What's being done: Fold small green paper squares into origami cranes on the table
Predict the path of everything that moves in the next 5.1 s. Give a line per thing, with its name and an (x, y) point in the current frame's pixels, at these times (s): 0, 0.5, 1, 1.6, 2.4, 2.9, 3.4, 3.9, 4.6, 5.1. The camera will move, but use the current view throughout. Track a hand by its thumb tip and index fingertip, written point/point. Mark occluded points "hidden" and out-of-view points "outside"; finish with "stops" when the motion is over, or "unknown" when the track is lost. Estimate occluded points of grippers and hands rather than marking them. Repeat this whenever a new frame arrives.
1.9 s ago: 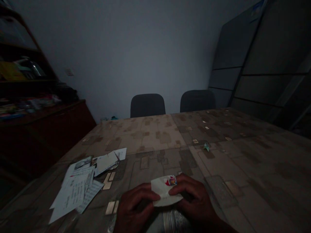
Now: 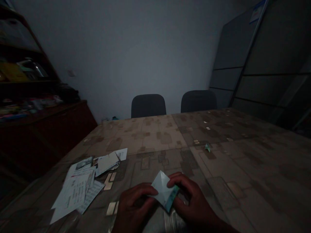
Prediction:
small pale green printed paper square: (164, 190) (163, 183) (163, 181) (161, 189) (165, 185) (163, 186) (158, 181) (161, 183) (165, 189) (166, 186)
left hand: (155, 197)/(159, 198) (159, 189)/(155, 196) (159, 187)/(158, 189) (157, 190)/(156, 194) (159, 193)/(157, 198) (160, 190)/(155, 191) (155, 184)/(148, 185) (158, 191)/(155, 188) (158, 191)/(158, 196) (155, 184)/(153, 175)
right hand: (174, 198)/(169, 190) (170, 189)/(172, 193) (171, 185)/(172, 186) (173, 190)/(171, 188) (170, 191)/(173, 192) (169, 192)/(170, 181) (176, 180)/(177, 177) (173, 188)/(172, 185) (173, 189)/(169, 183) (172, 184)/(174, 173)

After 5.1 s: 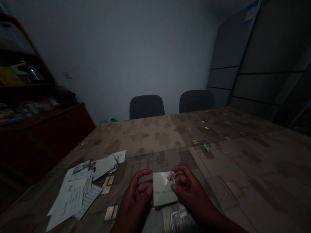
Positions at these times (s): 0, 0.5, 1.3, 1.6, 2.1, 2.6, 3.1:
small pale green printed paper square: (164, 188) (162, 190) (163, 190) (162, 186) (163, 188) (163, 193) (164, 207)
left hand: (153, 186)/(152, 177) (151, 197)/(160, 195) (155, 200)/(157, 202) (158, 198)/(156, 202) (161, 195)/(154, 205) (159, 195)/(151, 206) (157, 218)/(153, 220)
right hand: (171, 186)/(173, 174) (173, 190)/(168, 186) (172, 198)/(169, 197) (172, 193)/(172, 197) (169, 193)/(172, 193) (169, 194)/(171, 195) (172, 209)/(174, 211)

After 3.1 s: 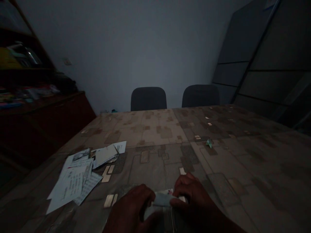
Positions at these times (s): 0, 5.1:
right hand: (171, 200)/(174, 203) (166, 216)/(167, 221)

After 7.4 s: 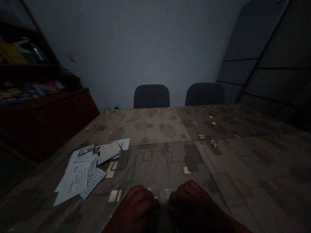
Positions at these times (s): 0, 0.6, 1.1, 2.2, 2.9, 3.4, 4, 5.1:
small pale green printed paper square: hidden (165, 179) (164, 184) (162, 186) (163, 186) (163, 186) (163, 184) (162, 197)
left hand: (156, 209)/(160, 210) (158, 189)/(165, 179) (156, 184)/(162, 176) (151, 205)/(161, 200) (153, 206)/(162, 199) (156, 203)/(164, 197) (158, 195)/(161, 181) (149, 199)/(157, 201)
right hand: (175, 209)/(173, 212) (184, 185)/(184, 189) (176, 182)/(173, 180) (175, 182)/(173, 182) (175, 180)/(174, 179) (172, 183)/(174, 178) (181, 173)/(174, 174) (171, 203)/(171, 203)

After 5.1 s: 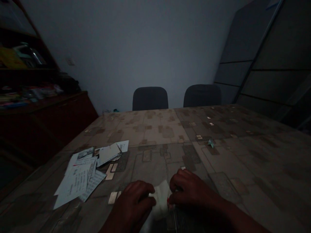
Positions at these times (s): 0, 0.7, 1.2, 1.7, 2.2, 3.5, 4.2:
left hand: (148, 200)/(157, 201) (152, 203)/(155, 205) (154, 196)/(150, 203) (152, 195)/(150, 202) (152, 195)/(150, 202) (157, 203)/(162, 201) (154, 203)/(163, 198)
right hand: (170, 203)/(170, 203) (170, 199)/(169, 200) (169, 192)/(173, 192) (168, 190)/(172, 190) (169, 185)/(171, 190) (171, 184)/(171, 185) (166, 190)/(169, 186)

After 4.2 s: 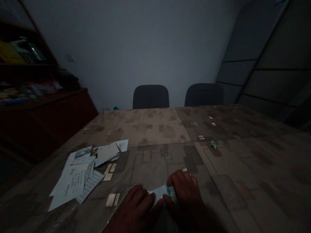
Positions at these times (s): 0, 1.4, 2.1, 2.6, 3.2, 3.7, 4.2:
small pale green printed paper square: (161, 195) (159, 194) (160, 193) (160, 193) (161, 189) (163, 186) (160, 184)
left hand: (154, 205)/(163, 201) (141, 224)/(154, 207) (144, 219)/(156, 208) (152, 205)/(151, 187) (157, 191)/(156, 194) (163, 190)/(161, 196) unknown
right hand: (166, 192)/(170, 188) (172, 191)/(172, 183) (166, 193)/(167, 184) (179, 192)/(172, 182) (170, 186)/(169, 191) (166, 187)/(168, 192) (166, 184)/(169, 191)

